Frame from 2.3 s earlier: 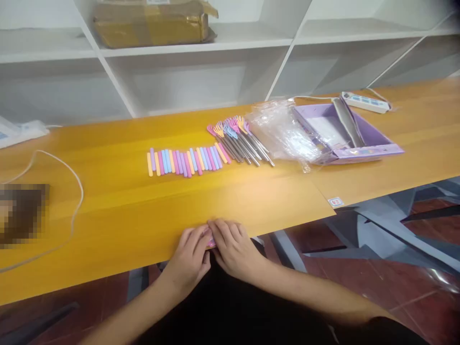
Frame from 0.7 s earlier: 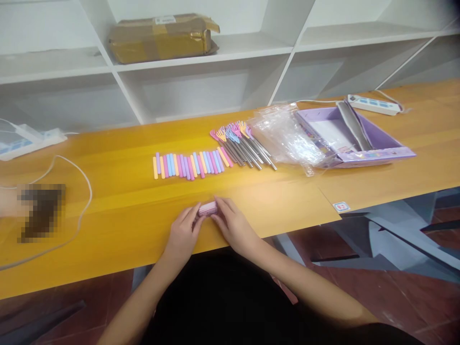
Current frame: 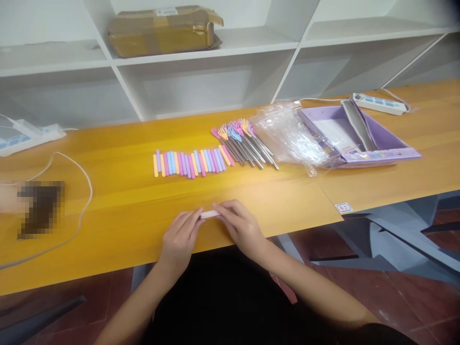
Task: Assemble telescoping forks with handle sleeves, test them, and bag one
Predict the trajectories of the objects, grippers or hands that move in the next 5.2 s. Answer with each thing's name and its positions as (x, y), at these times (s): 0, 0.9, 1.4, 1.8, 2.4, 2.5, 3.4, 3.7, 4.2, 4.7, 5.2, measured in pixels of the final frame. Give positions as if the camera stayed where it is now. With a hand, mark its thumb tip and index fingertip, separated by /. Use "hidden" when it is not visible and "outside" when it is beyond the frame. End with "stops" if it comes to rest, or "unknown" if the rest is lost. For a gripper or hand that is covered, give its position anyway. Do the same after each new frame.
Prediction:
stack of small pink cards: (209, 215) (210, 224) (214, 216) (214, 219) (213, 219) (213, 220) (213, 226) (212, 225) (212, 226) (205, 233) (210, 241)
left hand: (200, 220)/(205, 211) (203, 232)/(202, 227) (209, 235)/(202, 225) (210, 236)/(202, 227) (216, 229)/(213, 223) (216, 231)/(212, 225) (214, 229)/(212, 224) (216, 231)/(211, 227) (213, 230)/(212, 237) (205, 238)/(203, 240) (210, 238)/(202, 240)
right hand: (221, 217)/(209, 204) (207, 235)/(201, 213) (213, 229)/(206, 215) (213, 230)/(205, 215) (211, 229)/(211, 201) (209, 232)/(209, 208) (208, 235)/(206, 219) (209, 234)/(207, 218) (212, 232)/(206, 215) (213, 240)/(204, 219) (213, 243)/(203, 231)

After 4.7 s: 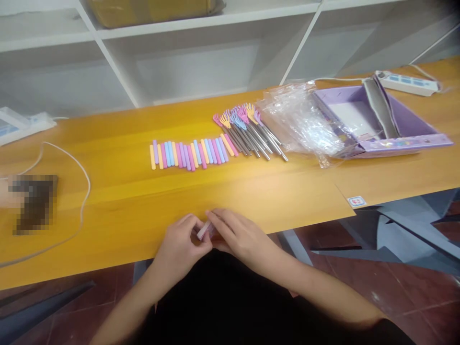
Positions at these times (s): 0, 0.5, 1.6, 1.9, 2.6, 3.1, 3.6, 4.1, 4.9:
stack of small pink cards: (205, 230) (211, 238) (206, 205) (209, 187) (209, 187) (210, 185) (209, 187) (208, 185) (213, 196)
left hand: (205, 235)/(203, 238) (210, 235)/(203, 237) (202, 209)/(203, 207) (206, 192)/(205, 193) (207, 194)/(205, 189) (209, 193)/(207, 184) (207, 195)/(208, 184) (208, 195)/(210, 176) (212, 203)/(214, 192)
right hand: (214, 238)/(204, 216) (214, 241)/(203, 229) (211, 211)/(207, 203) (215, 194)/(210, 187) (215, 193)/(210, 185) (215, 194)/(209, 181) (215, 193)/(210, 186) (214, 190)/(208, 181) (218, 203)/(213, 194)

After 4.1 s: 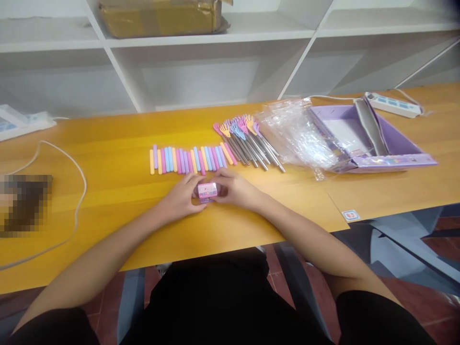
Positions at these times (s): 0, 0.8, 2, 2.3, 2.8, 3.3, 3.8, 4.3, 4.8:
stack of small pink cards: (207, 192) (211, 204) (225, 256) (229, 229) (223, 211) (220, 214) (216, 215) (218, 219) (222, 217)
left hand: (207, 203)/(209, 183) (210, 211)/(213, 199) (214, 256)/(224, 246) (218, 242)/(224, 218) (216, 217)/(223, 208) (220, 226)/(221, 207) (213, 223)/(222, 210) (217, 230)/(215, 214) (216, 232)/(218, 205)
right hand: (212, 198)/(207, 188) (216, 211)/(211, 202) (227, 257)/(221, 269) (239, 239)/(231, 240) (230, 212)/(222, 201) (221, 227)/(216, 202) (214, 228)/(214, 205) (218, 232)/(209, 213) (221, 231)/(215, 216)

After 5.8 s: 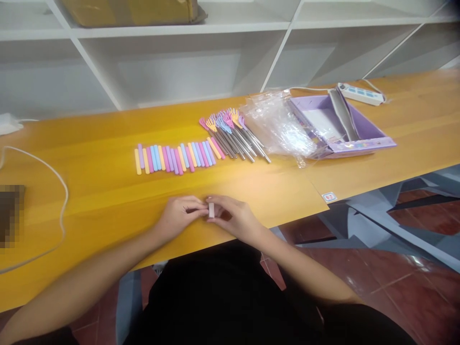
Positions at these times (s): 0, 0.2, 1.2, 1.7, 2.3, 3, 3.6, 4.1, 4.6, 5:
stack of small pink cards: (211, 210) (212, 209) (208, 208) (203, 196) (192, 201) (195, 202) (198, 191) (194, 194) stops
left hand: (208, 210)/(211, 213) (210, 213)/(211, 216) (202, 218)/(204, 219) (199, 209)/(196, 211) (194, 212)/(182, 209) (195, 212)/(188, 207) (192, 204)/(189, 181) (192, 202)/(194, 191) (190, 206)/(190, 188) (188, 204)/(189, 188)
right hand: (208, 220)/(204, 201) (209, 221)/(206, 211) (205, 220)/(204, 212) (196, 207)/(196, 199) (194, 224)/(191, 196) (197, 211)/(191, 198) (200, 200)/(196, 191) (197, 201)/(195, 196) (201, 201)/(196, 191) (200, 201)/(195, 192)

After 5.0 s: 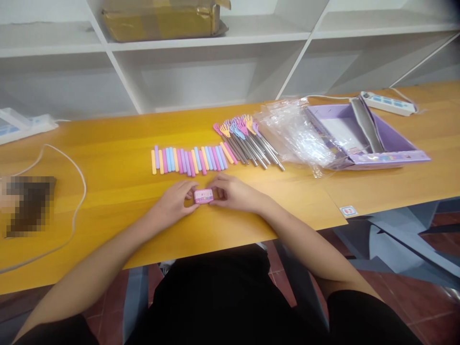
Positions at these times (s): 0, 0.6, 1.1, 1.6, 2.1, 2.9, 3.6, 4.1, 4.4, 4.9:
purple handle sleeve: (157, 157) (157, 157) (157, 157) (157, 157) (157, 157) (157, 157) (156, 160) (154, 158) (149, 147) (184, 185)
purple-headed telescoping fork: (269, 147) (269, 147) (269, 147) (269, 147) (278, 153) (280, 132) (278, 135) (274, 134) (281, 118) (246, 140)
left hand: (200, 205)/(201, 189) (202, 205)/(200, 192) (198, 207)/(197, 188) (149, 165)/(154, 160) (152, 150)/(150, 147) (159, 147)/(149, 150) (160, 177)/(158, 150) (159, 172)/(148, 138) (156, 163)/(141, 127) (181, 177)/(188, 178)
right hand: (211, 203)/(207, 194) (208, 205)/(203, 194) (210, 198)/(205, 183) (266, 137)/(265, 142) (265, 142)/(262, 145) (270, 120)/(265, 124) (263, 125)/(259, 128) (262, 124)/(259, 128) (269, 112)/(266, 119) (246, 126)/(246, 144)

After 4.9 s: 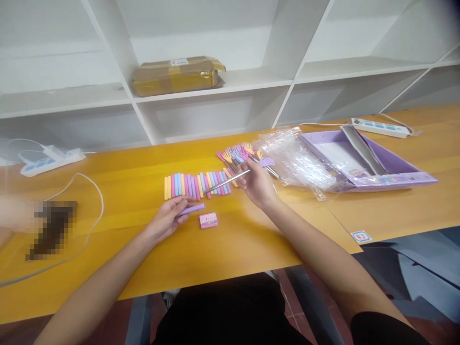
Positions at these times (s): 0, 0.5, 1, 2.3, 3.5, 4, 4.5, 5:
purple handle sleeve: (191, 210) (185, 205) (184, 207) (166, 200) (171, 205) (173, 208) (175, 210) (176, 212)
purple-headed telescoping fork: (239, 176) (234, 185) (230, 188) (206, 187) (207, 193) (206, 197) (206, 200) (206, 201)
left hand: (189, 201)/(195, 202) (189, 205)/(189, 201) (190, 205)/(187, 205) (179, 196)/(171, 197) (184, 201)/(177, 203) (187, 204)/(180, 206) (189, 208)/(183, 209) (190, 210)/(185, 211)
right hand: (244, 158)/(246, 171) (242, 174)/(247, 175) (237, 179)/(241, 178) (230, 172)/(233, 176) (228, 185)/(230, 182) (220, 193)/(224, 188) (219, 198)/(221, 191) (215, 201)/(217, 194)

